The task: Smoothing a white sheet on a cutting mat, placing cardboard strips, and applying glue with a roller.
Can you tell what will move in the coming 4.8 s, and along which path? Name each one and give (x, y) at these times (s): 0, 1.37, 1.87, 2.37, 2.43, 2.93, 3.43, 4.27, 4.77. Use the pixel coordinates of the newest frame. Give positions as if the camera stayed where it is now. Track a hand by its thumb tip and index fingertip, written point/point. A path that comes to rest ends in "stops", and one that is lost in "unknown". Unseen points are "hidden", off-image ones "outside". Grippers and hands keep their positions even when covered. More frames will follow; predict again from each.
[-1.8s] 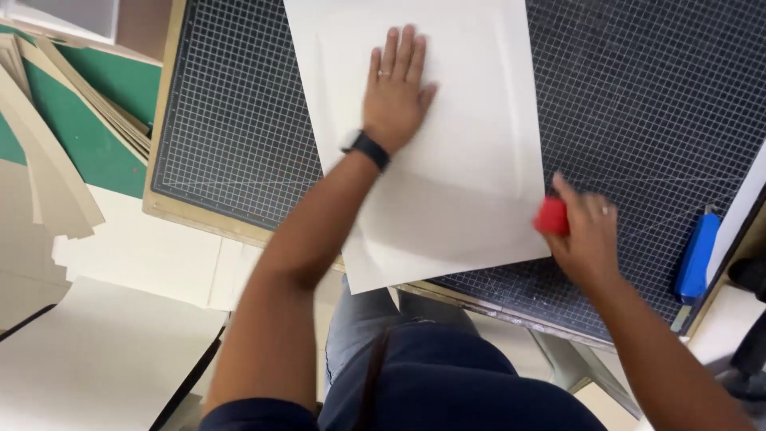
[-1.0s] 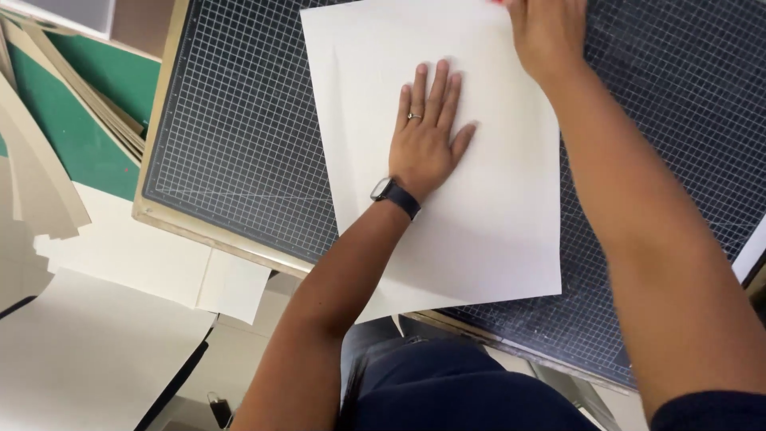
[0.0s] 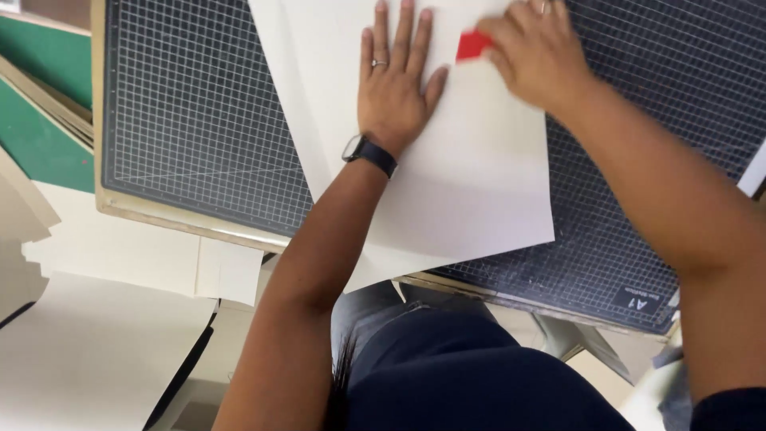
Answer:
red plastic squeegee: (476, 46) hidden hidden hidden (395, 19) (374, 22) outside hidden hidden
left hand: (447, 67)/(427, 13) (440, 193)/(436, 151) (437, 192)/(434, 148) (436, 190)/(433, 147) (435, 191)/(430, 147) (436, 191)/(432, 148) (434, 190)/(431, 146) (432, 187)/(427, 145) (435, 165)/(435, 121)

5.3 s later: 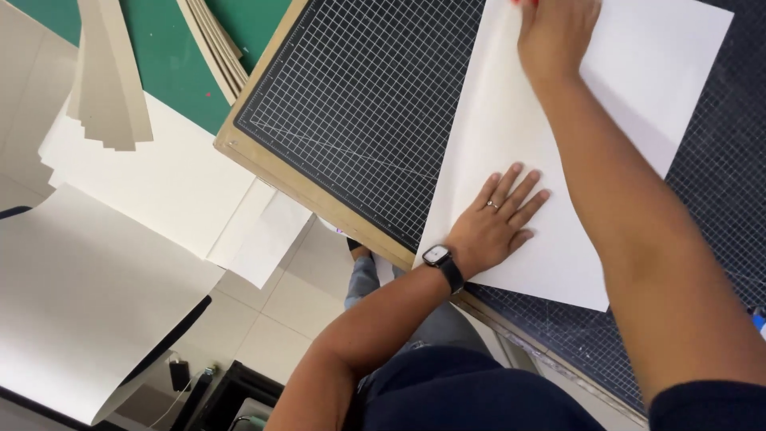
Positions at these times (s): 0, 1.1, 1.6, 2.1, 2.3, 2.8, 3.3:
large white paper sheet: (567, 138) (567, 138) (567, 138) (567, 138) (567, 138) (541, 174) (524, 145)
red plastic squeegee: hidden (464, 221) (483, 205) (443, 251) (520, 219) (617, 245) (622, 269)
left hand: (536, 233)/(548, 192) (519, 134)/(525, 134) unknown

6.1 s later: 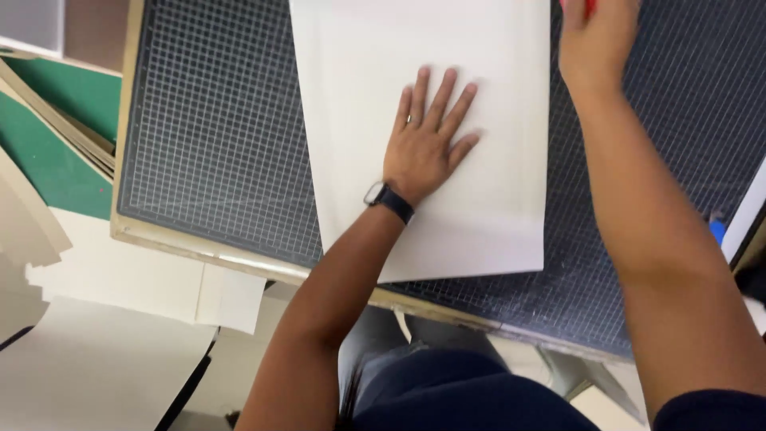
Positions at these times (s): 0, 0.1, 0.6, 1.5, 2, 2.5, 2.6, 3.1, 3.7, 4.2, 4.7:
red plastic squeegee: hidden (577, 74) (547, 242) (543, 109) (535, 55) (524, 108) (521, 123) (509, 178) (498, 62) (504, 253) (428, 250)
left hand: (479, 136)/(471, 86) (483, 142)/(476, 90) (493, 138)/(481, 89) (497, 140)/(494, 92) (495, 141)/(493, 92) (494, 139)/(492, 88) (493, 138)/(492, 88) (487, 134)/(475, 81) (478, 125)/(468, 76) (461, 157)/(470, 120) (409, 185)/(408, 145)

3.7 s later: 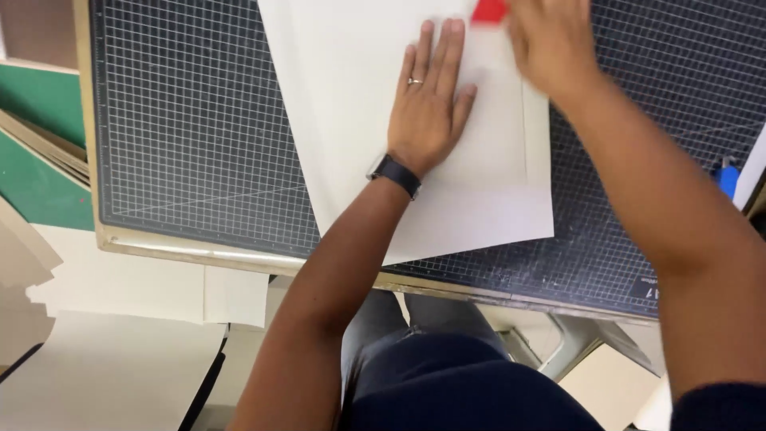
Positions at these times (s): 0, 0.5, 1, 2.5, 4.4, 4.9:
red plastic squeegee: (491, 11) (511, 221) (432, 226) (467, 195) (337, 272) (341, 267)
left hand: (474, 85)/(459, 30) (458, 123)/(464, 81) (405, 159)/(400, 116) (403, 162)/(401, 115) unknown
right hand: (515, 36)/(499, 7) (525, 224)/(515, 213) (450, 217)/(438, 219) (485, 198)/(474, 196) (336, 292)/(345, 260) (369, 257)/(353, 261)

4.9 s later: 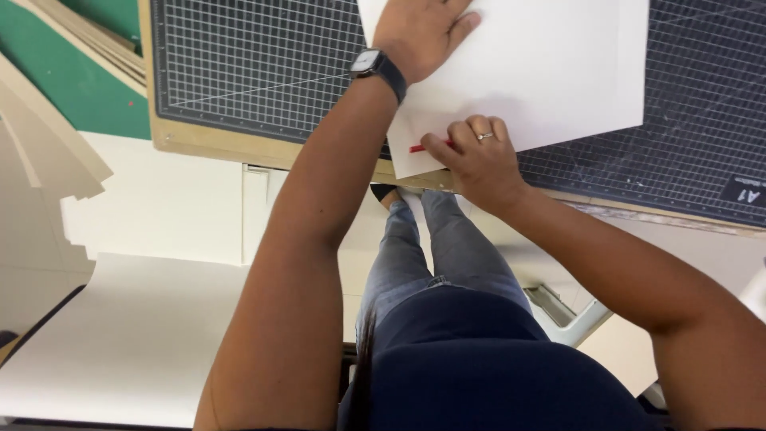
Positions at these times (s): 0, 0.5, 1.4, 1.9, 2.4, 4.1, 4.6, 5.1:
large white paper sheet: (505, 22) (505, 22) (505, 22) outside outside outside stops
red plastic squeegee: (421, 147) (556, 113) outside outside outside outside outside outside
right hand: (452, 136)/(436, 138) (611, 108)/(573, 105) outside outside outside outside outside unknown

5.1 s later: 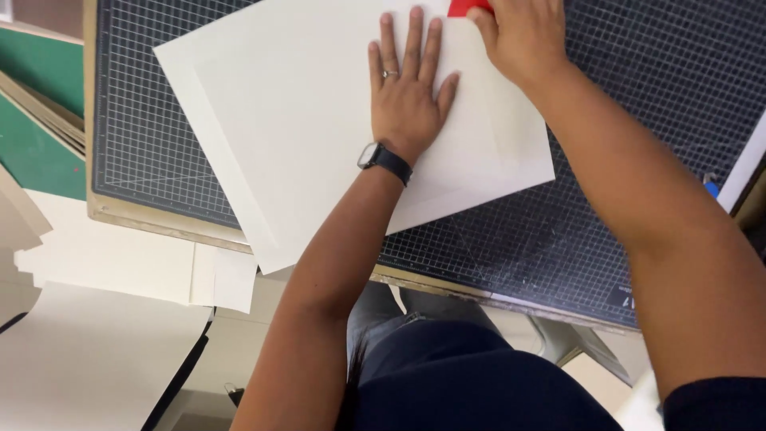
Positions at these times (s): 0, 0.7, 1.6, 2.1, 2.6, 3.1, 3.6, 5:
red plastic squeegee: (490, 79) (510, 162) (499, 120) (514, 131) (531, 142) (506, 16) hidden (498, 224)
left hand: (460, 74)/(438, 20) (461, 75)/(440, 23) (460, 73)/(438, 18) (458, 75)/(436, 20) (466, 80)/(449, 25) (466, 82)/(448, 27) (470, 97)/(458, 41) (479, 124)/(483, 84)

